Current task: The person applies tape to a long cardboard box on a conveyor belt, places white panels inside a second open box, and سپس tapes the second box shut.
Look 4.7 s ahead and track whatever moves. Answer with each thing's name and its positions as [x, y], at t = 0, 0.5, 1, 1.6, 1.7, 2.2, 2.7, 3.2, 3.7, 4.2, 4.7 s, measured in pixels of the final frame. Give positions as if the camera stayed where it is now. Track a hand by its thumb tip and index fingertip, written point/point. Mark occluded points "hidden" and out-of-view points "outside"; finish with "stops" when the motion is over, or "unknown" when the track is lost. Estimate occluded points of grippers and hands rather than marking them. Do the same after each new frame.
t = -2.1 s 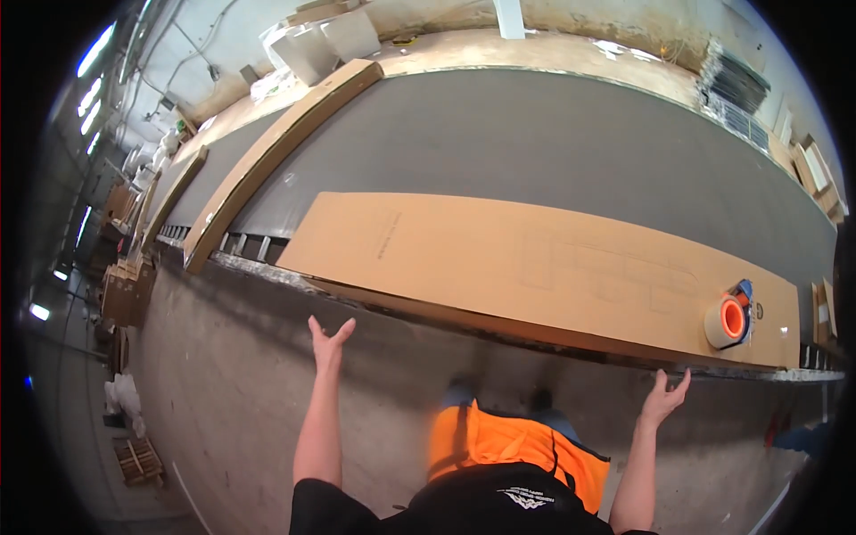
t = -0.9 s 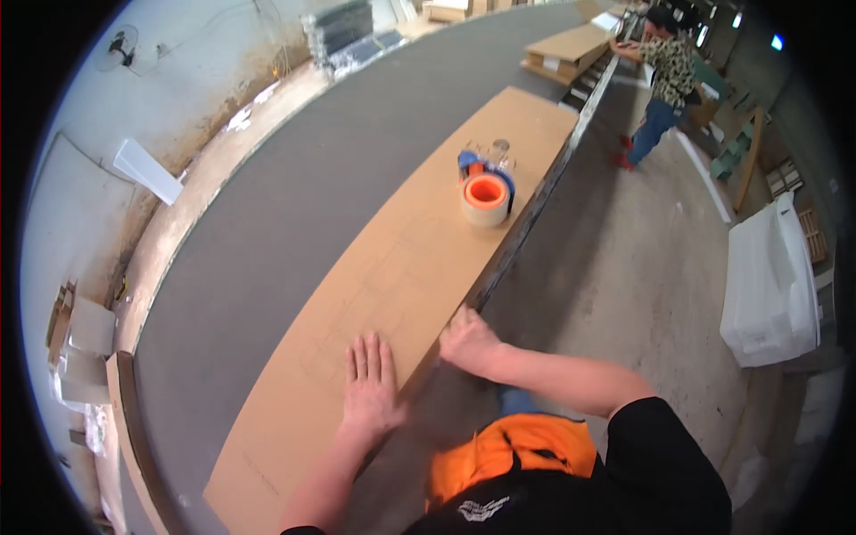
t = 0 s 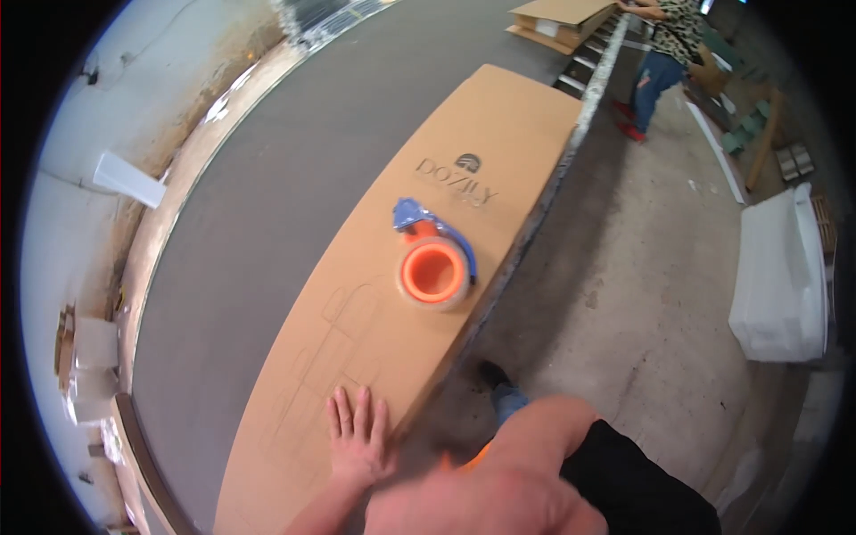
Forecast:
long brown cardboard box: [368, 321] [353, 323] [338, 351] [339, 365] [335, 370] [319, 393] [314, 418] [294, 440] [290, 458] [271, 483] [286, 487]
orange and blue tape dispenser: [433, 258] [433, 258] [431, 326] [424, 424] [462, 423] [322, 519] [346, 525] outside outside outside hidden
left hand: [394, 442]/[380, 403] [392, 435]/[375, 390] [387, 449]/[387, 412] [385, 457]/[389, 432] [382, 458]/[382, 433] [334, 519]/[317, 503] [332, 527]/[326, 515] outside outside outside outside
right hand: outside [438, 350]/[468, 346] [436, 326]/[413, 271] [435, 444]/[433, 421] [429, 441]/[430, 422] [342, 522]/[322, 505] outside/[363, 524] outside outside outside outside

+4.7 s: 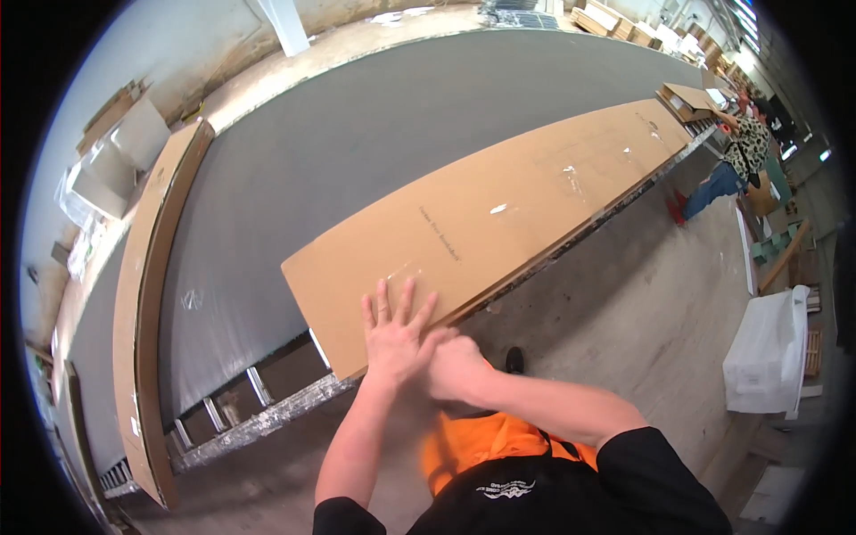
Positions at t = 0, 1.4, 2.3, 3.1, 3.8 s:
long brown cardboard box: [515, 207] [502, 207] [537, 183] [628, 135] [563, 174]
orange and blue tape dispenser: hidden [566, 248] [590, 212] [699, 129] [709, 190]
left hand: [442, 334]/[432, 289] [353, 361]/[346, 368] [447, 342]/[408, 283] [662, 169]/[649, 145] [648, 169]/[645, 142]
right hand: [446, 384]/[449, 368] [577, 262]/[551, 268] [579, 283]/[567, 271] [687, 159]/[682, 155] [711, 197]/[694, 198]

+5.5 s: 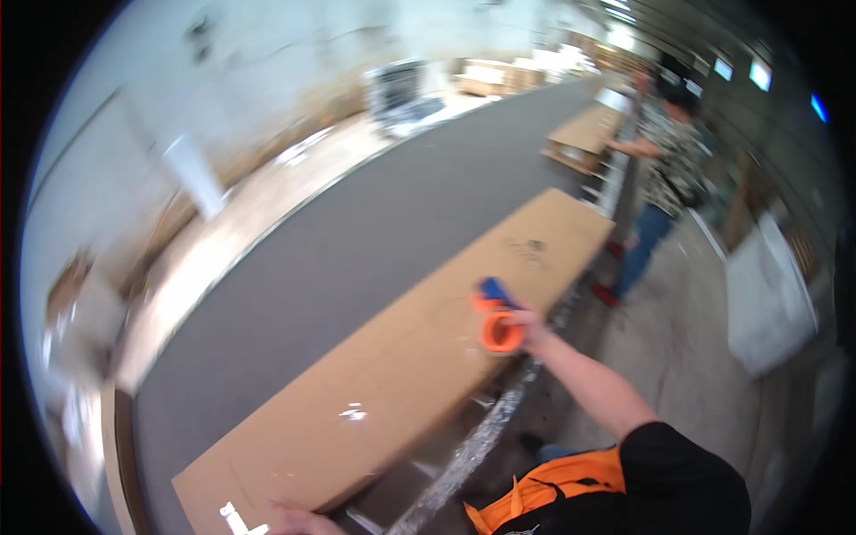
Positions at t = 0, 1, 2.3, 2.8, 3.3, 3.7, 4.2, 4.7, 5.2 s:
long brown cardboard box: [415, 354] [399, 304] [472, 382] [417, 374] [430, 331] [411, 392] [426, 414] [412, 454] [413, 431]
orange and blue tape dispenser: [498, 317] [365, 410] [365, 410] [365, 410] [353, 397] [523, 356] [542, 427] [520, 479] [571, 448]
left hand: [262, 506]/outside [723, 212]/[715, 233] [600, 485]/[579, 457] [589, 444]/[570, 412] [596, 427]/[579, 408] [573, 443]/[552, 417] [565, 470]/[544, 441] [561, 498]/[521, 493] [546, 511]/[535, 490]
right hand: [508, 322]/[489, 293] [540, 221]/[548, 222] [620, 378]/[602, 385] [574, 359]/[573, 358] [413, 381]/[426, 365] [592, 357]/[570, 344] [595, 444]/[585, 431] [586, 498]/[567, 493] [610, 450]/[589, 436]

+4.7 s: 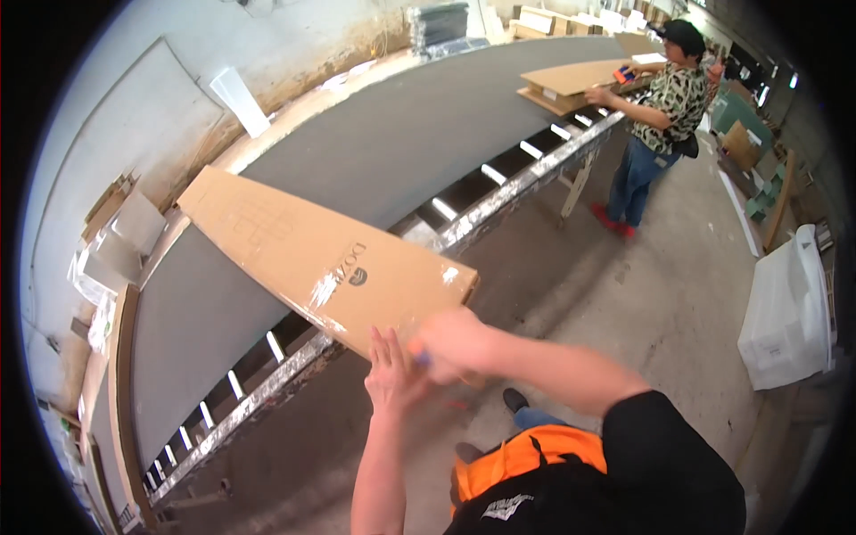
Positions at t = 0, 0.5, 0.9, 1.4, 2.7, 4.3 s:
long brown cardboard box: [294, 247] [310, 241] [305, 242] [324, 258] [332, 291] [215, 303]
orange and blue tape dispenser: [428, 356] [503, 355] [498, 402] [426, 415] [419, 454] [332, 465]
left hand: [439, 373]/[378, 327] [422, 384]/[409, 346] [411, 390]/[397, 357] [472, 290]/[466, 290] [362, 400]/[391, 390] [208, 530]/[194, 530]
right hand: [443, 367]/[429, 356] [515, 350]/[499, 328] [517, 374]/[495, 351] [444, 412]/[444, 382] [427, 467]/[434, 448] [317, 484]/[283, 459]

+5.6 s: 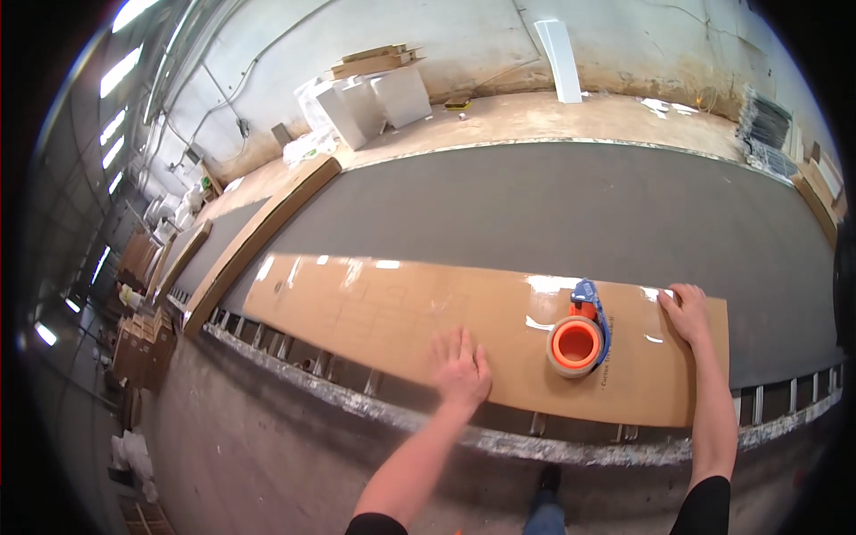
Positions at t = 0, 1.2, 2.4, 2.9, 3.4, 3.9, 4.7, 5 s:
long brown cardboard box: [461, 321] [472, 342] [462, 285] [446, 314] [431, 313] [420, 311] [427, 348] [417, 337]
orange and blue tape dispenser: [579, 334] [579, 334] [486, 340] [517, 505] [462, 492] [465, 505] [399, 522] [392, 479]
left hand: [477, 350]/[461, 332] [408, 508]/[428, 492] [470, 498]/[488, 471] [459, 492]/[472, 465] [409, 481]/[410, 434] [406, 476]/[430, 465] [411, 516]/[442, 511] [478, 483]/[483, 475]
right hand: [660, 299]/[669, 292] [545, 519]/[529, 498] [453, 369]/[473, 359] outside/[498, 527] [428, 532]/[447, 523] [406, 503]/[419, 497] outside/[414, 516] [383, 507]/[413, 491]

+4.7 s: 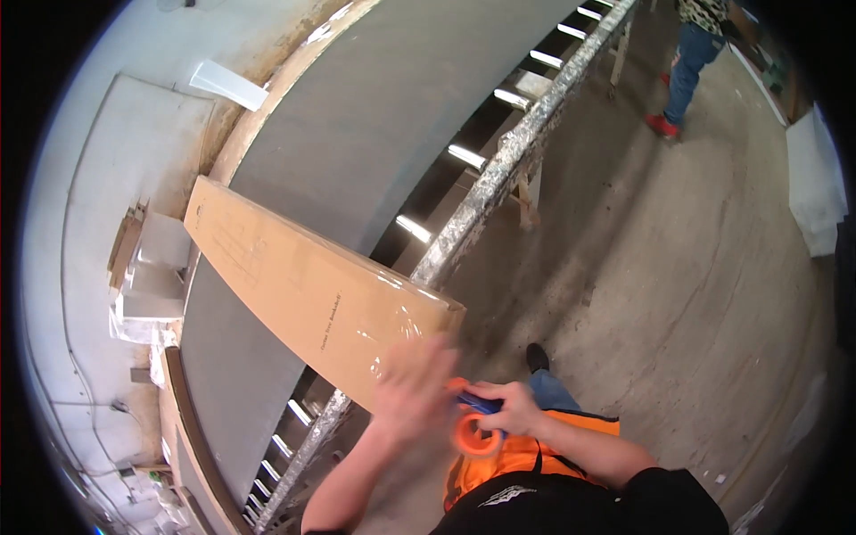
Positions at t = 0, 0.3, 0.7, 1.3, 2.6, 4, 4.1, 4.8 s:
long brown cardboard box: [288, 281] [290, 295] [302, 311] [299, 317] [236, 272] hidden hidden hidden
orange and blue tape dispenser: [476, 419] [434, 411] [348, 409] [386, 460] hidden hidden [759, 328] hidden
left hand: [452, 391]/[450, 353] [450, 314]/[444, 307] [449, 305]/[446, 296] [430, 317]/[427, 307] [406, 359]/[411, 355] [742, 216]/[737, 213] [752, 188]/[744, 185] [784, 114]/[777, 115]
right hand: [479, 424]/[464, 394] [443, 420]/[439, 384] [356, 437]/[359, 410] [389, 474]/[394, 445] [434, 470]/[436, 460] [729, 357]/[721, 361] [760, 324]/[756, 329] [785, 248]/[782, 256]

